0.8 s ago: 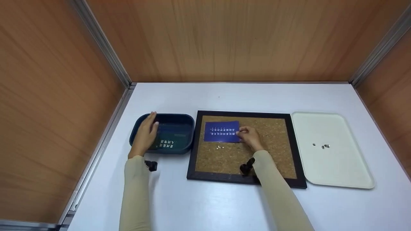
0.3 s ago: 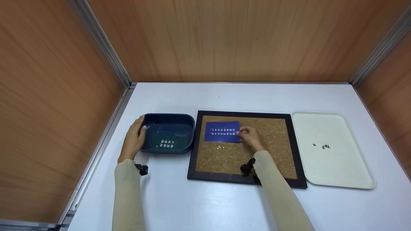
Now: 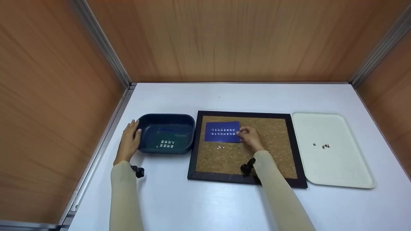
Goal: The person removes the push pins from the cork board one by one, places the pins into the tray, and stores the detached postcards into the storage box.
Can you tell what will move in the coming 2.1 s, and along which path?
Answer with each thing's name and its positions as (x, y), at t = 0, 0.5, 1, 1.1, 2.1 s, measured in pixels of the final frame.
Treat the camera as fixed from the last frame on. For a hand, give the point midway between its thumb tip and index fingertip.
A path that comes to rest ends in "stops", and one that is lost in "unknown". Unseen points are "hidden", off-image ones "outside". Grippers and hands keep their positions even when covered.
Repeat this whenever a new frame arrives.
blue postcard with white text: (222, 132) (222, 132) (222, 132) (222, 131) (219, 123)
left hand: (136, 124) (132, 127) (130, 130) stops

